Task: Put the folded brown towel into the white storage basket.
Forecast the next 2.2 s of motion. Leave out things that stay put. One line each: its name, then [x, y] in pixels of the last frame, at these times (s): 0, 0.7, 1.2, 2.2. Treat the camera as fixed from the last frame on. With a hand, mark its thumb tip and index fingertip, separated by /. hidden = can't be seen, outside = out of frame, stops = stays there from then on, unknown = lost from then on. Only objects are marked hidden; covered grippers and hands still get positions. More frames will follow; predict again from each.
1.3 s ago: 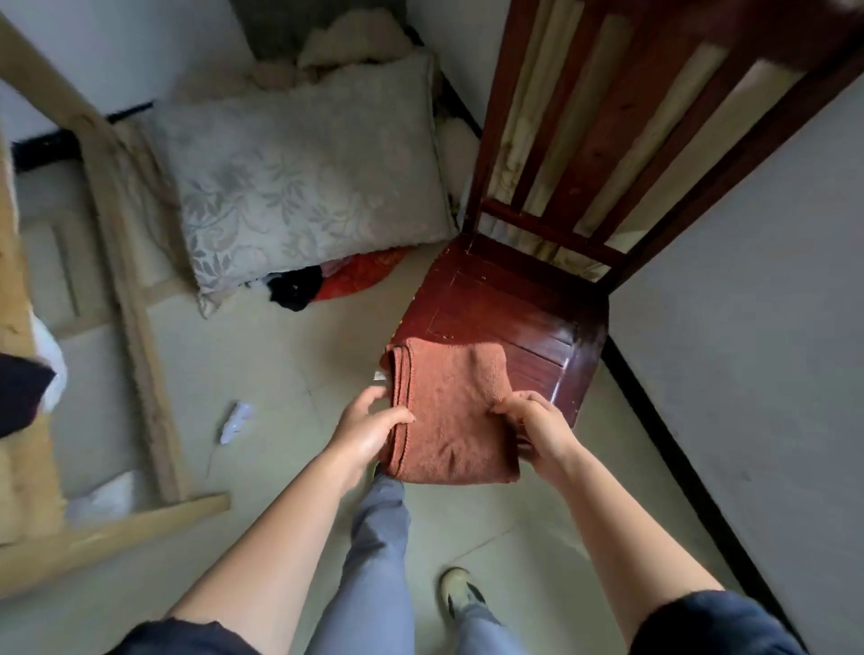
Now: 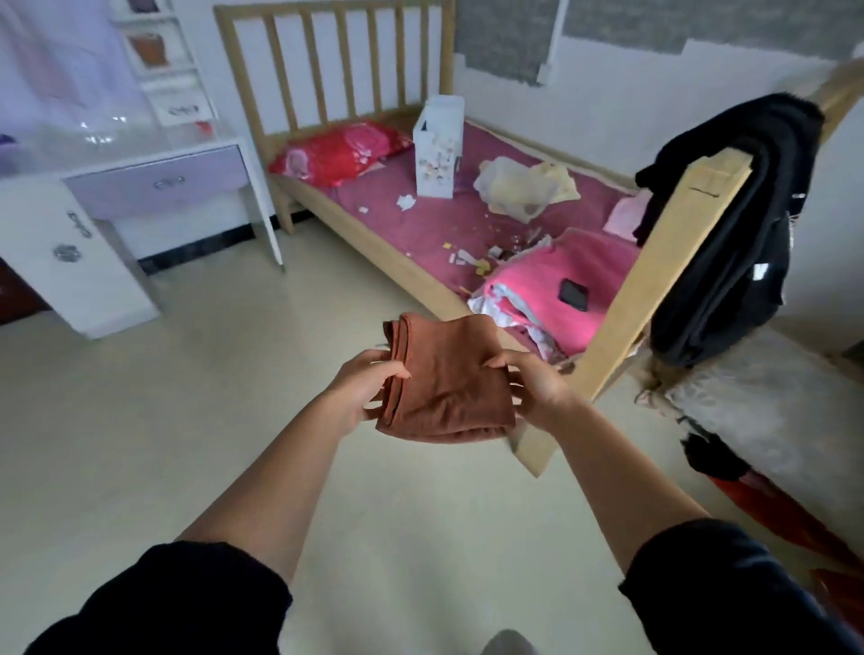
folded brown towel: [447, 378] [183, 233] [59, 182] outside
left hand: [408, 374]/[408, 357] [143, 233]/[143, 233] [17, 179]/[23, 179] outside
right hand: [487, 369]/[482, 362] [208, 213]/[210, 217] [85, 167]/[91, 172] outside

